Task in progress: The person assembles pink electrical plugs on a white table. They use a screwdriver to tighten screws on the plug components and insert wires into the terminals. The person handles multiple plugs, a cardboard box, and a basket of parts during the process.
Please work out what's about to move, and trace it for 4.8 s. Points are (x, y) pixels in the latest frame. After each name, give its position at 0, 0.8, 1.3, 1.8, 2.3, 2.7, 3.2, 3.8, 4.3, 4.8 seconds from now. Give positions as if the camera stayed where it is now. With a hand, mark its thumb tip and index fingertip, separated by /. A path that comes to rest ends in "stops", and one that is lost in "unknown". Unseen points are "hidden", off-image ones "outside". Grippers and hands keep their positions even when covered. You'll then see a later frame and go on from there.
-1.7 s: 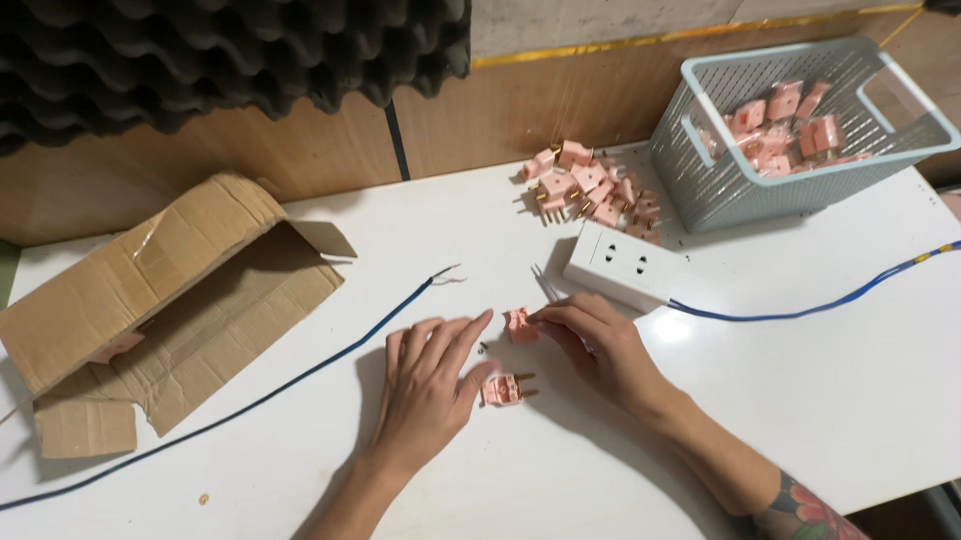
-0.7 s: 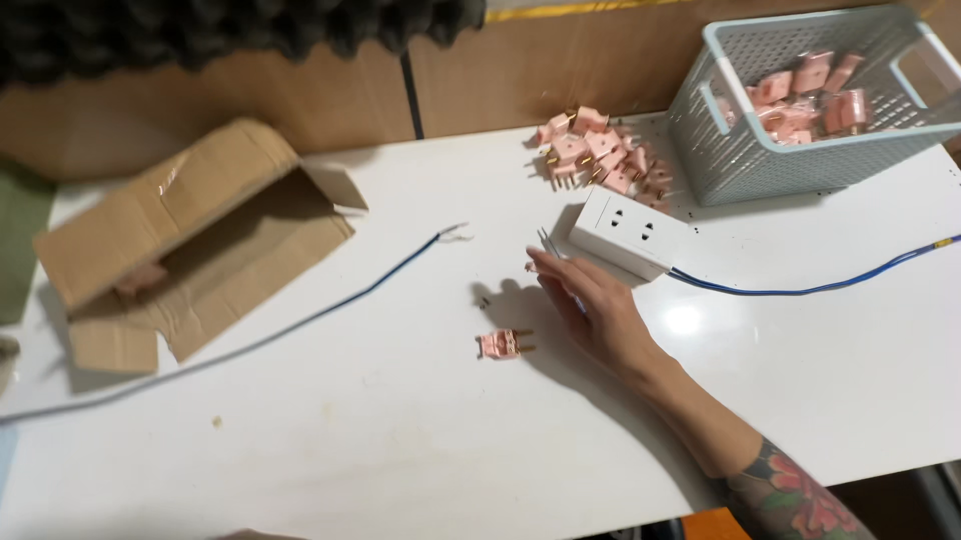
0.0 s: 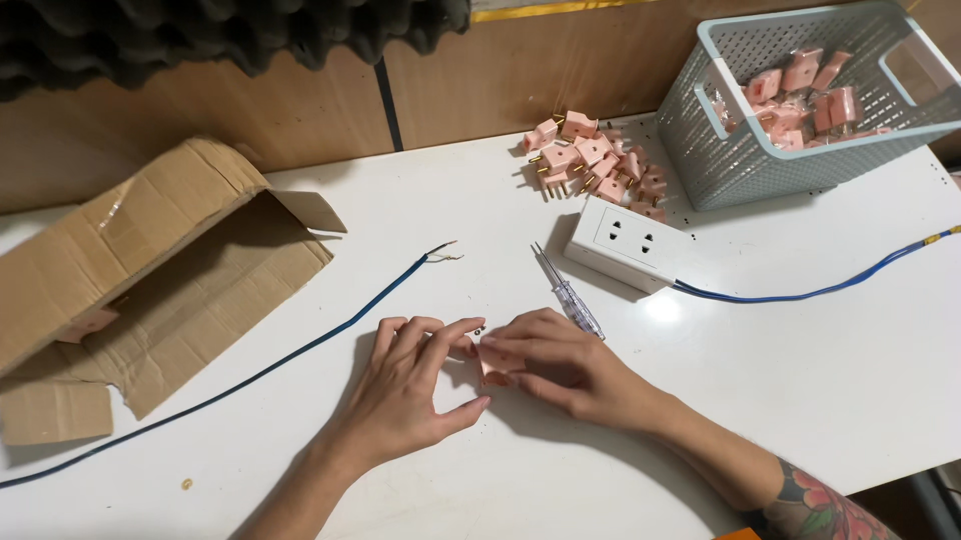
pink plug body with brass prongs: (497, 376) (497, 376) (497, 376) (497, 376) (497, 376) (497, 376) (493, 368) (496, 371) (494, 365) (444, 312)
tiny metal nut: (478, 333) (478, 333) (478, 333) (478, 333) (476, 337) (504, 325) hidden hidden hidden hidden
left hand: (486, 402)/(479, 322) (464, 382)/(465, 330) (442, 348)/(455, 318) (443, 347)/(458, 322) (444, 349)/(461, 326) (467, 363)/(474, 339) (489, 383)/(483, 347) (473, 360)/(506, 367) (486, 367)/(491, 368) (435, 329)/(444, 321)
right hand: (517, 376)/(485, 344) (514, 344)/(493, 323) (471, 331)/(477, 324) (479, 334)/(477, 324) (481, 344)/(486, 334) (508, 328)/(514, 324) (505, 366)/(493, 352) (490, 325)/(488, 311) (496, 314)/(499, 310) (493, 337)/(498, 327)

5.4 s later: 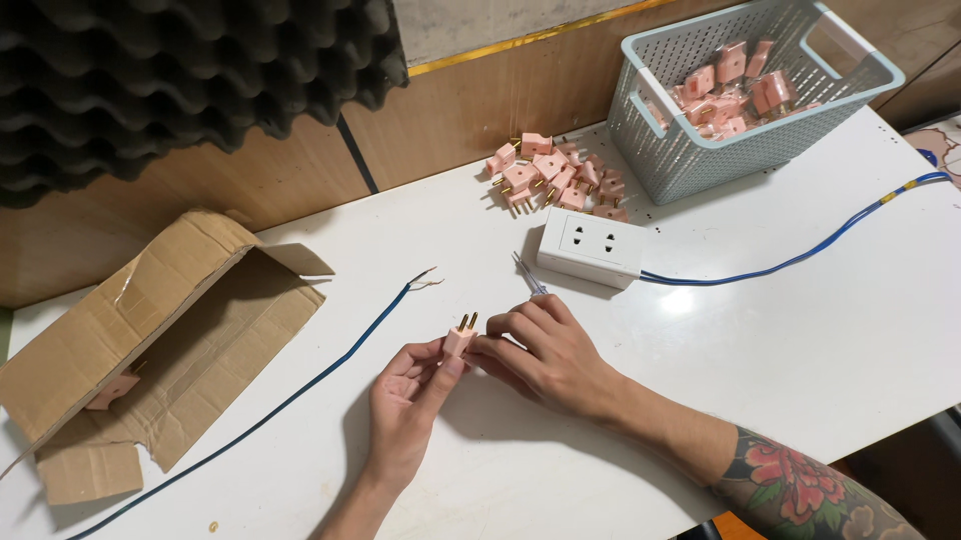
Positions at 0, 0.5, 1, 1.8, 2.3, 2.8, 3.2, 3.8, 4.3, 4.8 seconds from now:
pink plug body with brass prongs: (458, 343) (459, 344) (462, 346) (410, 327) (421, 331) (424, 333) (420, 330) (416, 329) (416, 342) (444, 362)
clear-handled tester screwdriver: (532, 279) (532, 279) (532, 279) (501, 346) (497, 355) (496, 359) (484, 347) (479, 350) (486, 342) (492, 344)
small dark screw: hidden hidden hidden (410, 329) (425, 335) (429, 337) (427, 334) (425, 335) hidden hidden
left hand: (458, 364)/(455, 346) (455, 361)/(462, 344) (453, 363)/(461, 347) (398, 339)/(411, 335) (413, 344)/(422, 335) (416, 345)/(425, 335) (416, 344)/(418, 338) (414, 345)/(412, 343) (422, 369)/(404, 358) (441, 387)/(420, 401)
right hand: (472, 355)/(475, 339) (474, 355)/(477, 341) (485, 339)/(500, 320) (499, 352)/(502, 335) (494, 358)/(494, 346) (494, 361)/(494, 348) (492, 358)/(492, 339) (490, 366)/(487, 343) (495, 349)/(494, 338) (495, 356)/(480, 344)

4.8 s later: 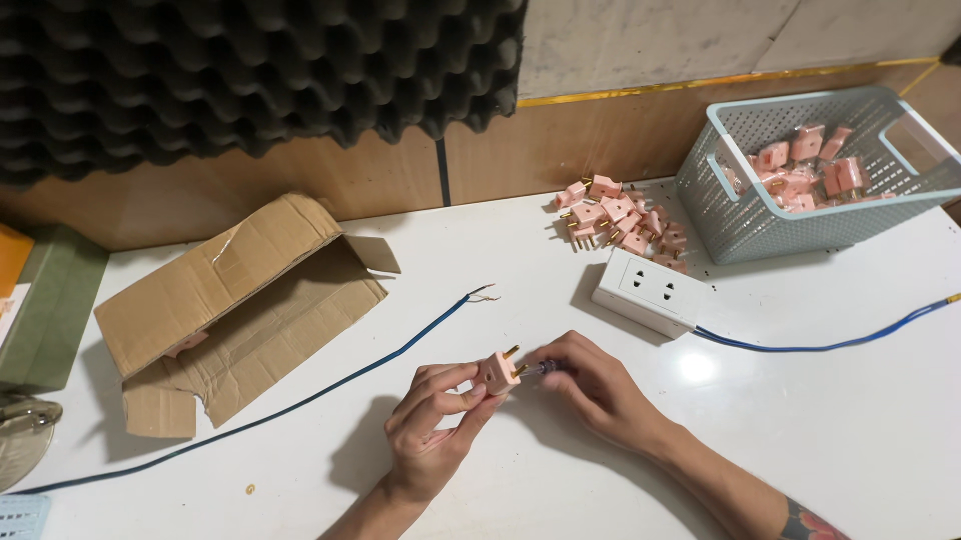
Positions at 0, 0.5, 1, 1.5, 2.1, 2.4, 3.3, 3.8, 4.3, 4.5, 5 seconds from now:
pink plug body with brass prongs: (497, 374) (500, 386) (508, 407) (508, 406) (503, 400) (503, 398) (498, 387) (501, 394) (500, 394) (501, 396) (508, 410)
clear-handled tester screwdriver: (541, 366) (550, 375) (545, 384) (553, 378) (555, 377) (560, 374) (555, 370) (554, 377) (546, 378) (557, 376) (549, 387)
left hand: (496, 396)/(477, 404) (501, 403)/(482, 414) (502, 412)/(496, 418) (502, 412)/(496, 418) (498, 407)/(493, 412) (497, 406)/(491, 411) (488, 396)/(486, 405) (487, 397)/(491, 402) (481, 392)/(495, 397) (483, 394)/(494, 400) (493, 410)/(502, 413)
right hand: (550, 377)/(534, 363) (550, 385)/(537, 372) (560, 384)/(539, 386) (556, 386)/(539, 377) (558, 384)/(560, 378) (557, 381)/(556, 372) (555, 377)/(553, 369) (554, 384)/(554, 377) (556, 382)/(536, 374) (550, 387)/(556, 380) (556, 389)/(548, 394)

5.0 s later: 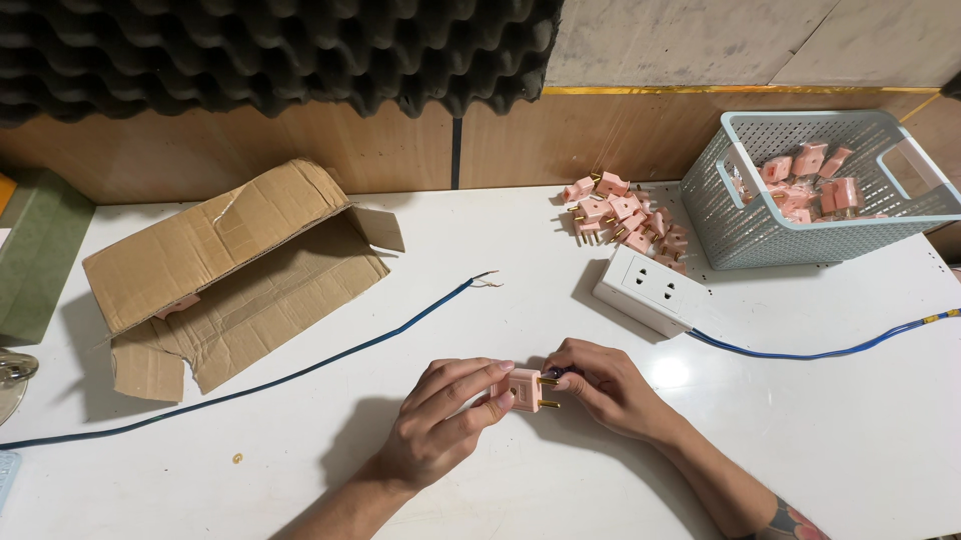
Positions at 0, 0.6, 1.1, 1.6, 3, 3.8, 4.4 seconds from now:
pink plug body with brass prongs: (522, 390) (500, 350) (496, 343) (364, 335) hidden (189, 308) (189, 308)
clear-handled tester screwdriver: (551, 375) (543, 334) (556, 343) stops
left hand: (498, 393)/(509, 396) (487, 363)/(477, 353) (488, 362)/(470, 337) (430, 321)/(388, 286) (409, 315)/(371, 281) (491, 288)/(480, 258) (509, 305)/(502, 274)
right hand: (558, 377)/(548, 382) (563, 340)/(542, 319) (537, 344)/(525, 301) (374, 349)/(369, 311) (249, 369)/(263, 339) (626, 228)/(624, 212) (588, 235)/(586, 206)

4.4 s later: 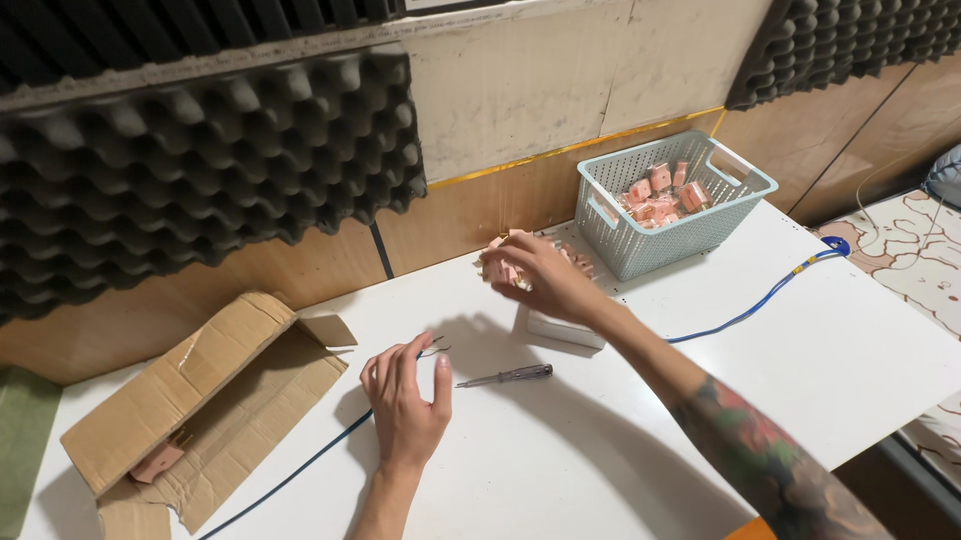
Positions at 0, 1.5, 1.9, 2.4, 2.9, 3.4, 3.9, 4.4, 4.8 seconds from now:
clear-handled tester screwdriver: (506, 376) (545, 319) (537, 324) (537, 338) (522, 363) (512, 373) stops
pink two-prong plug: (497, 270) (473, 369) (499, 402) stops
left hand: (444, 361)/(432, 337) (488, 381)/(477, 358) (514, 413)/(507, 394) (515, 414)/(498, 382) (517, 410)/(502, 392) stops
right hand: (495, 285)/(486, 263) (529, 330)/(530, 315) (532, 335)/(527, 314) (531, 353)/(527, 317) (519, 379)/(514, 339) (511, 386)/(504, 361) (512, 388)/(502, 372) stops

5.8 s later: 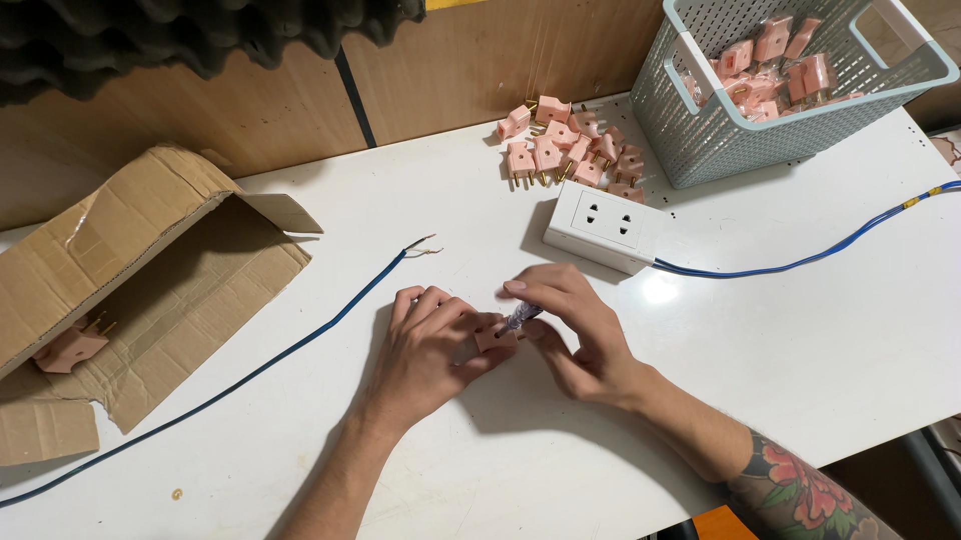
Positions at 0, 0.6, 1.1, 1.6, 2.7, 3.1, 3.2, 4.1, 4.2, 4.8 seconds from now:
clear-handled tester screwdriver: (520, 315) (520, 317) (518, 319) (519, 323) (524, 316) (552, 249) (546, 247) (520, 325) (512, 318) (504, 272)
pink two-prong plug: (494, 336) (493, 336) (492, 336) (493, 337) (488, 317) (475, 302) (478, 301) (422, 263) (417, 260) (421, 267)
tiny metal nut: hidden hidden hidden hidden hidden (493, 335) (493, 335) (493, 335) (489, 330) (469, 292)
left hand: (513, 352)/(498, 323) (512, 352)/(499, 320) (514, 355)/(499, 319) (511, 352)/(499, 321) (501, 333)/(494, 303) (456, 309)/(473, 281) (460, 309)/(477, 286) (416, 278)/(410, 252) (411, 277)/(398, 245) (415, 281)/(404, 245)
right hand: (524, 324)/(506, 288) (524, 330)/(511, 286) (525, 327)/(512, 285) (517, 338)/(511, 290) (535, 319)/(535, 285) (570, 246)/(580, 210) (564, 245)/(572, 217) (542, 314)/(538, 309) (535, 306)/(529, 302) (530, 282)/(523, 267)

